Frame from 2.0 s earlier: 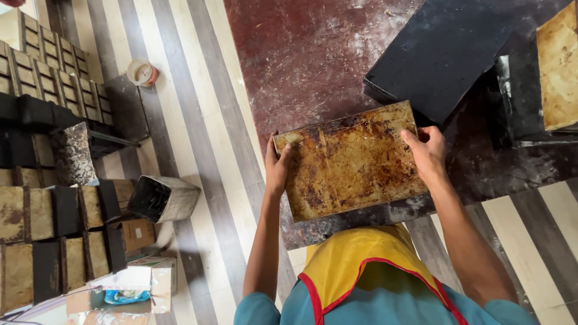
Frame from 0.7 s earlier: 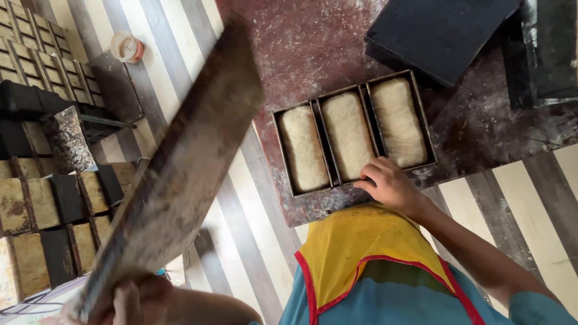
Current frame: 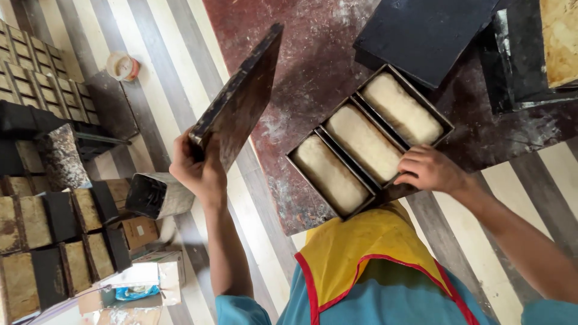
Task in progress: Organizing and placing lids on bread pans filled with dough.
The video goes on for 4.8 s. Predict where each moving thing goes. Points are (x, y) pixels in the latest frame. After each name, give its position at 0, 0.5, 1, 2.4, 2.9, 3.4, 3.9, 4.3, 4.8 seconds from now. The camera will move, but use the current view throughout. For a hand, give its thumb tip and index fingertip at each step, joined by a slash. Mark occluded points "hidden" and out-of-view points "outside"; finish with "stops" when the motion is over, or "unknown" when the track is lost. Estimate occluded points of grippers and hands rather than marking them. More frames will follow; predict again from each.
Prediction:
rusty metal pan lid: (242, 97) (260, 104) (249, 111) (257, 75) (254, 86) (267, 81) (281, 75) (275, 79) (281, 79)
three-loaf bread pan with dough: (366, 142) (342, 140) stops
left hand: (213, 133)/(200, 128) (234, 133)/(219, 118) (223, 111)/(209, 94) (252, 72)/(239, 39) (333, 33)/(335, 23) unknown
right hand: (393, 183)/(402, 173) (383, 143)/(374, 136) (357, 130)/(349, 134) (367, 131)/(358, 136) (375, 142)/(367, 146) (374, 150)/(366, 152) (371, 140)/(363, 141) (391, 115)/(382, 116) (376, 99)/(368, 103)

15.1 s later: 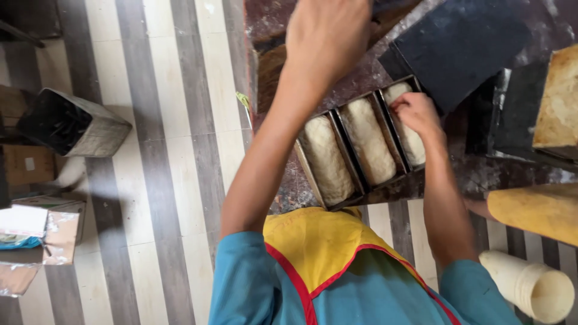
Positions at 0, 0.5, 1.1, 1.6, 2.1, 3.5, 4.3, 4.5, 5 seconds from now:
rusty metal pan lid: (275, 63) (274, 63) (271, 70) (267, 74) (359, 51) (368, 44) (367, 41) stops
left hand: (364, 24)/(359, 12) (364, 22)/(359, 11) (352, 26)/(354, 19) (358, 27)/(342, 14) (365, 33)/(345, 13) (369, 45)/(342, 29) stops
right hand: (399, 107)/(393, 106) (405, 92)/(396, 91) (417, 117)/(409, 114) (420, 130)/(411, 120) (414, 122)/(407, 112) (397, 100)/(390, 79) (403, 114)/(388, 100) (406, 120)/(391, 105) (421, 132)/(406, 116)

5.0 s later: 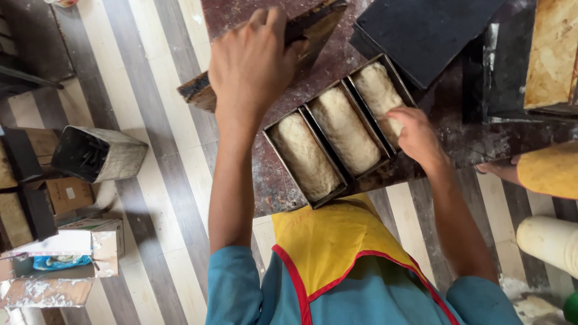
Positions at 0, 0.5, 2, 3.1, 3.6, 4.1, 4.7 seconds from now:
rusty metal pan lid: (300, 43) (301, 51) (313, 36) (313, 34) (316, 35) (314, 35) (299, 27)
left hand: (302, 46)/(270, 34) (302, 43)/(274, 20) (297, 43)/(287, 18) (303, 40)/(292, 8) (313, 42)/(292, 9) (313, 44)/(289, 17) (286, 34)/(277, 4)
right hand: (410, 127)/(391, 111) (419, 142)/(399, 125) (333, 155)/(321, 146) (298, 148)/(281, 126) (301, 143)/(287, 121) (298, 145)/(282, 120) (318, 152)/(299, 138)

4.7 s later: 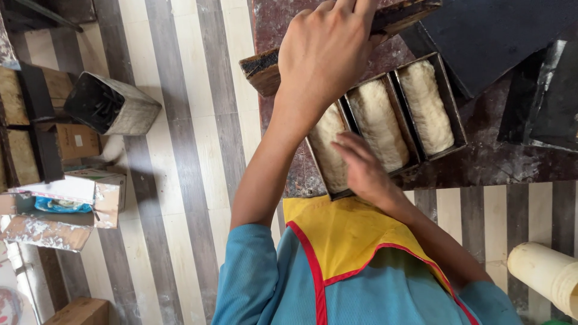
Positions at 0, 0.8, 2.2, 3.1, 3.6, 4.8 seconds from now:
rusty metal pan lid: (377, 27) (377, 55) (357, 57) (344, 52) (344, 61) (348, 61)
left hand: (360, 32)/outside (381, 63)/(356, 46) (362, 62)/(339, 45) (356, 62)/(334, 39) (354, 71)/(327, 56) (355, 70)/(329, 56)
right hand: (353, 159)/(336, 141) (378, 139)/(366, 119) (424, 130)/(410, 114) (438, 156)/(421, 140) (438, 156)/(423, 142) (423, 103)/(412, 97)

